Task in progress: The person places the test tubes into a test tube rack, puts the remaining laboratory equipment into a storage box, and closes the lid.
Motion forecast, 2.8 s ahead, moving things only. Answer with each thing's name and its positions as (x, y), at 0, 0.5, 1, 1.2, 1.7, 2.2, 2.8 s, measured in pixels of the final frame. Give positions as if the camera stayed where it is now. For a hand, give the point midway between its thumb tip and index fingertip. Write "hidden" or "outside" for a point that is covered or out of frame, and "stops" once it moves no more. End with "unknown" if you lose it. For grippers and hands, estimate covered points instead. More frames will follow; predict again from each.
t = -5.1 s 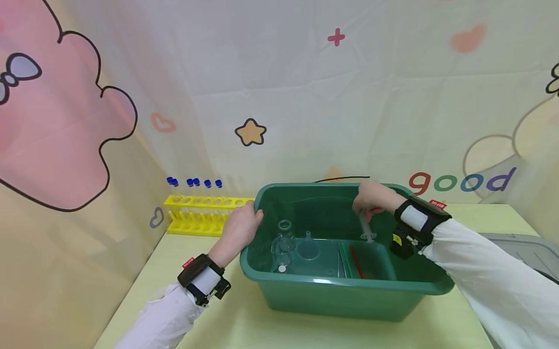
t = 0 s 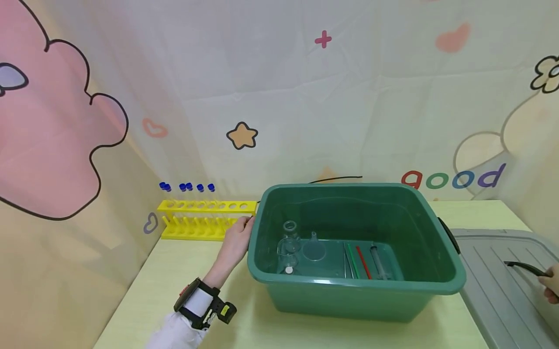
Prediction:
gray box lid with black handle: hidden hidden hidden (434, 215) (369, 230) (348, 234) (350, 235)

